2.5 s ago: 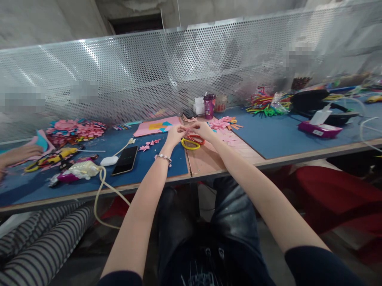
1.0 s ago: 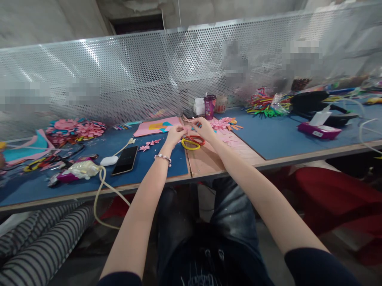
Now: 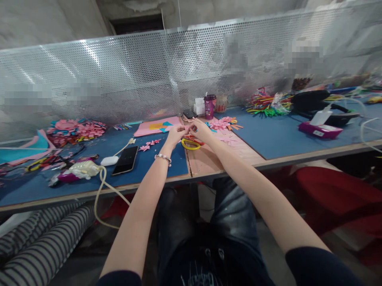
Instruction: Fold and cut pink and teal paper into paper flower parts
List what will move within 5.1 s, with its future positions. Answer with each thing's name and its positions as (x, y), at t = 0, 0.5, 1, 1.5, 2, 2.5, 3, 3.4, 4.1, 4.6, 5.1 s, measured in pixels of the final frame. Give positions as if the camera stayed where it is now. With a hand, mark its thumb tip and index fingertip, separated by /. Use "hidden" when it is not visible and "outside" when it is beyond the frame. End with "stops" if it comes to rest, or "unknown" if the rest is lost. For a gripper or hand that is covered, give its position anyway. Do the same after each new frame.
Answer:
left hand: (191, 130)/(189, 130) (190, 131)/(189, 130) (190, 132)/(186, 131) (191, 130)/(188, 131) (191, 131)/(189, 131) (191, 130)/(189, 129) (191, 130)/(189, 129) (192, 130)/(189, 129) (190, 130)/(188, 130) (190, 130)/(188, 131) (187, 122)/(191, 131)

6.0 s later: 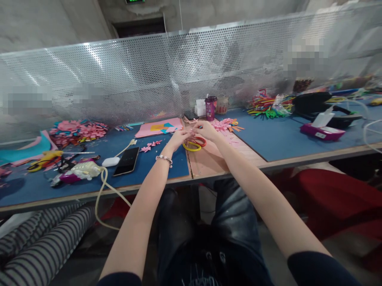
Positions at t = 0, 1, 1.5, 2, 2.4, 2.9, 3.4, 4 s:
small folded pink paper piece: (192, 130) (189, 131) (185, 129) (189, 131) (188, 130) (194, 134) (193, 134) (159, 144)
right hand: (193, 129)/(192, 132) (192, 132)/(192, 133) (189, 137)/(187, 131) unknown

